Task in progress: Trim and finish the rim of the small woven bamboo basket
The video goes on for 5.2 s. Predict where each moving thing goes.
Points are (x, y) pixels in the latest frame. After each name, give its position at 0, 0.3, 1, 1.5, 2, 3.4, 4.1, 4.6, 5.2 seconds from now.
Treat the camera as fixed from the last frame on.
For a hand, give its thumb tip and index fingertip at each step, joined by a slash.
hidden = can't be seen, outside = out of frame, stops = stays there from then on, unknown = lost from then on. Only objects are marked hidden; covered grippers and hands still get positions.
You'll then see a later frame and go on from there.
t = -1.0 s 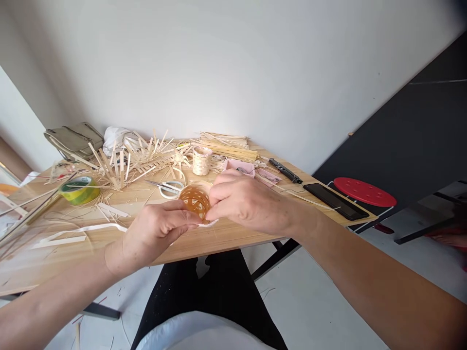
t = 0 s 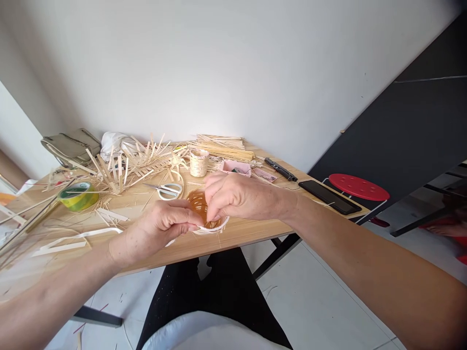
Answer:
small woven bamboo basket: (205, 212) (203, 210) (196, 209) (197, 211) (194, 208) (197, 192) (182, 187) stops
left hand: (200, 226)/(211, 232) (198, 224)/(206, 229) (192, 223)/(202, 227) (191, 225)/(204, 230) (190, 220)/(198, 227) (193, 204)/(199, 210) (183, 202)/(187, 204) (183, 203)/(185, 204) (184, 203)/(188, 204)
right hand: (205, 212)/(212, 228) (203, 211)/(213, 227) (196, 213)/(209, 221) (196, 212)/(213, 227) (195, 207)/(213, 216) (185, 237)/(194, 248) (208, 205)/(194, 206) stops

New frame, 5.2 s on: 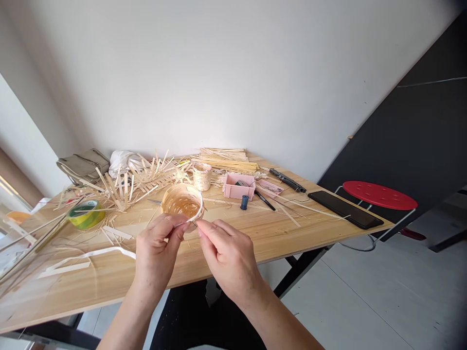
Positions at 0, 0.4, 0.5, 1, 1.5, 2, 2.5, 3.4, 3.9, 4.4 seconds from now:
small woven bamboo basket: (182, 205) (183, 206) (183, 207) (183, 204) (186, 208) (183, 216) (190, 220) (198, 225) (206, 247) (206, 242)
left hand: (185, 224)/(189, 224) (185, 229)/(193, 226) (186, 231)/(194, 227) (183, 227)/(192, 224) (186, 229)/(195, 227) (194, 243)/(200, 241) (195, 249)/(200, 252) (197, 244)/(205, 250) (204, 242)/(203, 246) (203, 242)/(205, 249)
right hand: (206, 228)/(192, 229) (208, 231)/(205, 248) (208, 231)/(205, 248) (202, 232)/(208, 251) (208, 217)/(208, 230) (207, 223)/(210, 234) (214, 212)/(213, 223) (212, 220)/(202, 224) (211, 220)/(201, 233) (218, 211)/(210, 220)

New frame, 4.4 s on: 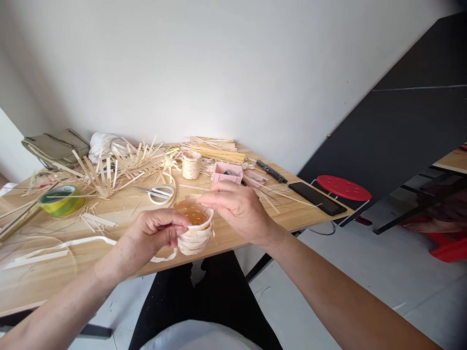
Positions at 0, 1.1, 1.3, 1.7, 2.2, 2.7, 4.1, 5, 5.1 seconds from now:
small woven bamboo basket: (194, 226) (184, 209) (185, 211) (186, 211) (185, 214) (187, 214) (188, 214) (198, 237) (199, 237)
left hand: (190, 226)/(192, 233) (172, 237)/(184, 235) (174, 235)/(186, 234) (176, 233)/(186, 236) (176, 242)/(186, 241) (175, 244)/(187, 242) (179, 244)/(188, 244) (189, 241)/(198, 250) (188, 242)/(198, 252)
right hand: (207, 196)/(198, 205) (208, 223)/(206, 238) (209, 221)/(202, 237) (211, 219)/(202, 236) (200, 225)/(207, 239) (201, 228)/(208, 239) (201, 230)/(207, 240) stops

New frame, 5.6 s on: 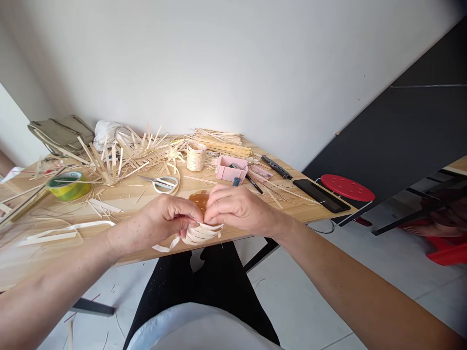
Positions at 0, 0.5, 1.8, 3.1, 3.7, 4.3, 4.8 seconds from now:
small woven bamboo basket: (202, 220) (190, 198) (174, 174) (179, 178) (179, 178) (185, 184) (179, 183)
left hand: (196, 222)/(201, 232) (187, 209)/(195, 215) (178, 193)/(183, 191) (183, 194)/(186, 195) (183, 194)/(187, 195) (185, 203)/(193, 200) (180, 206)/(189, 200)
right hand: (204, 218)/(207, 226) (200, 200)/(199, 207) (195, 191)/(192, 192) (189, 199)/(187, 206) (189, 200)/(188, 207) (195, 202)/(196, 213) (189, 207)/(192, 217)

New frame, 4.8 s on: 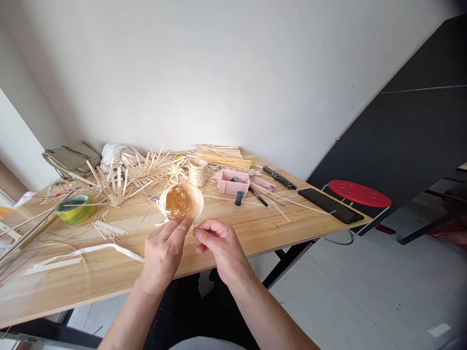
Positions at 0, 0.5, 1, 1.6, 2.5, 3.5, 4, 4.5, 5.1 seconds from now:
small woven bamboo basket: (182, 203) (179, 212) (181, 214) (188, 225) (196, 220) hidden hidden hidden (197, 212)
scissors with white and teal handles: (155, 199) (155, 199) (155, 199) (155, 199) (155, 199) (155, 199) (155, 199) (155, 199) (157, 188)
left hand: (184, 226)/(192, 220) (173, 238)/(187, 231) (183, 244)/(193, 237) (186, 232)/(193, 236) (195, 222)/(196, 225) unknown
right hand: (193, 227)/(196, 238) (201, 223)/(196, 229) (199, 218)/(200, 230) (195, 201)/(198, 206) (194, 198)/(197, 200) (275, 179)/(277, 177) unknown

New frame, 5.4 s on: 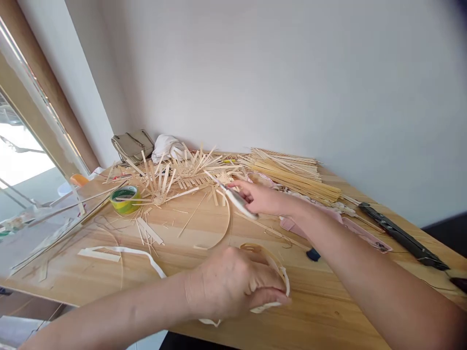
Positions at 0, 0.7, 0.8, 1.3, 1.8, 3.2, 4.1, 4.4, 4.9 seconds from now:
small woven bamboo basket: (263, 275) (266, 291) (267, 293) (272, 304) (285, 312) (267, 284) (248, 266) (246, 266) (240, 262)
scissors with white and teal handles: (235, 199) (370, 325) outside outside outside outside (371, 326) (355, 317) (355, 317)
left hand: (291, 302)/(284, 307) (285, 265)/(274, 278) (289, 266)/(279, 275) (311, 275)/(296, 279) (322, 270)/(300, 276) (278, 326)/(275, 331) (235, 275)/(239, 282) stops

